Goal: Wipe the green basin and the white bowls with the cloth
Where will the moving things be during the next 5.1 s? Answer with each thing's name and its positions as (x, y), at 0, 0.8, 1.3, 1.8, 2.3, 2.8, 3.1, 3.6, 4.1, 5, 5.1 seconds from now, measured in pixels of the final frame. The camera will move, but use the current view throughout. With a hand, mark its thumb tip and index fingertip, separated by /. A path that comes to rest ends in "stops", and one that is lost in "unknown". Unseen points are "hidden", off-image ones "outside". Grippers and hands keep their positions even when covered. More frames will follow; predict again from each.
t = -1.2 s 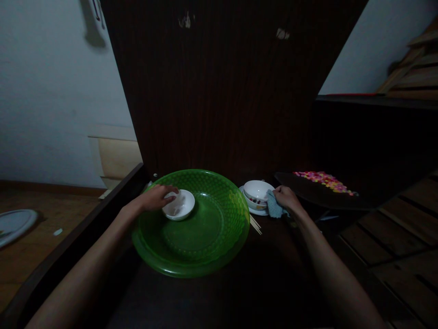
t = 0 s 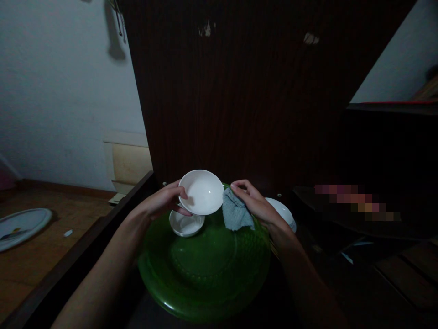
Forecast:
white bowl with patterned outside: (201, 192) (204, 199) (215, 208) (211, 204) (214, 206) (213, 207) (216, 204) stops
light blue cloth: (236, 211) (236, 184) (211, 199) (207, 204) (205, 209) (209, 207) (212, 203) (208, 210) (214, 199) (210, 211) (212, 211)
left hand: (188, 197)/(196, 185) (195, 202)/(202, 191) (204, 213)/(212, 199) (202, 210)/(209, 194) (209, 197)/(211, 197) (209, 203)/(214, 194) (212, 201)/(216, 194) (209, 194)/(211, 194) (208, 193)/(212, 192) (209, 192)/(209, 199) (209, 193)/(210, 195)
right hand: (230, 186)/(231, 187) (238, 182)/(234, 181) (207, 219)/(193, 205) (214, 218)/(202, 203) (204, 225)/(195, 223) (211, 220)/(204, 206) (203, 220)/(196, 220) (196, 240)/(200, 220) (192, 232)/(202, 201) (200, 228)/(209, 224) (200, 227)/(210, 221)

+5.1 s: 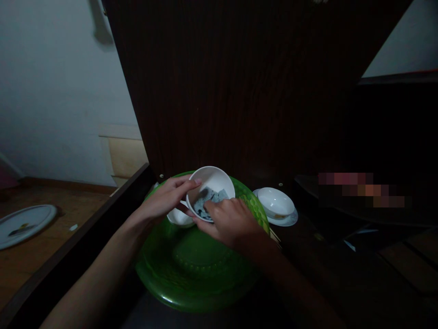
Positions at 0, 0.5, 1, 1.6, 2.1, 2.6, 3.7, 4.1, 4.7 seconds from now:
white bowl with patterned outside: (211, 193) (213, 194) (211, 192) (208, 193) (203, 184) (208, 186) (212, 187) (205, 188) (198, 188)
light blue cloth: (209, 201) (212, 187) (204, 193) (205, 207) (210, 195) (209, 198) (201, 203) (192, 204) (197, 203)
left hand: (204, 182)/(206, 185) (205, 186)/(211, 183) (204, 183)/(205, 187) (203, 182)/(198, 191) (198, 176)/(197, 175) (206, 182)/(202, 176) (208, 182)/(206, 174) (199, 184)/(203, 177) (192, 174)/(190, 172)
right hand: (196, 217)/(207, 211) (207, 224)/(198, 187) (206, 222)/(189, 197) (203, 221)/(208, 224) (211, 214)/(199, 211) (208, 218)/(191, 189) (188, 218)/(184, 201) (193, 219)/(178, 203) (210, 221)/(187, 206)

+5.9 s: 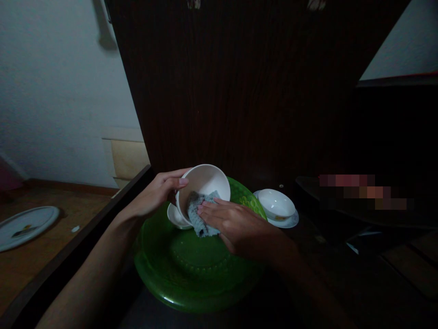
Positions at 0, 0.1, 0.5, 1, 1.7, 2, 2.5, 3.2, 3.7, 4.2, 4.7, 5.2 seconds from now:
white bowl with patterned outside: (203, 194) (200, 191) (209, 180) (213, 180) (201, 195) (199, 193) (214, 178) (202, 191) (199, 191) (213, 176) (211, 182) (200, 190)
light blue cloth: (203, 212) (200, 210) (205, 196) (201, 199) (205, 210) (195, 213) (202, 200) (200, 210) (196, 208) (204, 197) (193, 202) (204, 205)
left hand: (189, 182)/(200, 174) (187, 178)/(198, 172) (192, 177)/(197, 177) (201, 182)/(205, 178) (188, 176)/(191, 191) (185, 167)/(197, 180) (200, 180)/(205, 176) (189, 171)/(198, 184) (186, 165)/(199, 176) (202, 186)/(202, 171) (191, 169)/(202, 175) (190, 169)/(198, 184)
right hand: (214, 229)/(197, 217) (207, 229)/(192, 211) (209, 214)/(193, 194) (202, 214)/(189, 192) (219, 224)/(194, 218) (207, 229)/(184, 214) (209, 215)/(189, 189) (216, 222)/(192, 211) (211, 225)/(188, 208) (206, 214)/(188, 188) (199, 220)/(184, 200) (217, 219)/(197, 208)

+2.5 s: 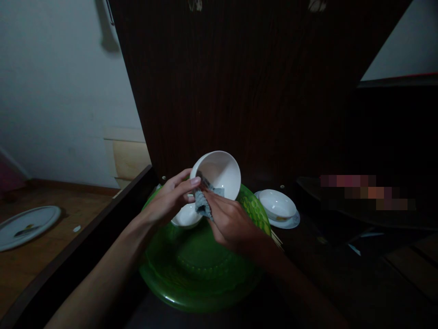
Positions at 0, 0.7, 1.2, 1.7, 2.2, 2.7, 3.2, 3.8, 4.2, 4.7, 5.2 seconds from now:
white bowl with patterned outside: (216, 178) (203, 192) (200, 191) (215, 176) (213, 182) (201, 190) (207, 183) (216, 181) (206, 189) (203, 192) (211, 179)
light blue cloth: (203, 200) (201, 210) (197, 208) (206, 197) (195, 202) (206, 205) (203, 202) (203, 200) (203, 208) (201, 210) (201, 196)
left hand: (202, 181)/(207, 176) (191, 171)/(199, 185) (187, 165)/(200, 176) (204, 186)/(204, 171) (193, 170)/(204, 175) (192, 169)/(200, 184) (195, 172)/(200, 179) (203, 178)/(208, 177) (195, 173)/(200, 190) (191, 170)/(199, 185) (195, 172)/(203, 178)
right hand: (211, 215)/(191, 189) (217, 222)/(193, 211) (212, 225)/(189, 209) (208, 214)/(190, 188) (201, 220)/(186, 200) (218, 219)/(198, 208) (209, 223)/(191, 200) (204, 214)/(189, 190) (206, 219)/(196, 211) (201, 228)/(195, 212) (204, 214)/(189, 194)

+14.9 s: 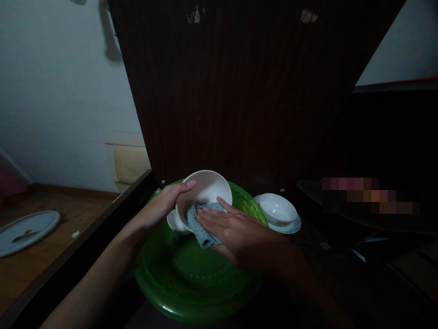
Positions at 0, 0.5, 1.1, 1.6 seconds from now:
white bowl with patterned outside: (204, 199) (210, 191) (211, 187) (203, 198)
light blue cloth: (203, 223) (201, 209) (200, 207) (204, 219)
left hand: (195, 182)/(204, 191) (197, 182)/(204, 191) (203, 185)/(202, 197) (189, 182)/(193, 196)
right hand: (211, 243)/(196, 221) (205, 227)/(188, 202) (197, 223)/(184, 203) (218, 233)/(196, 222)

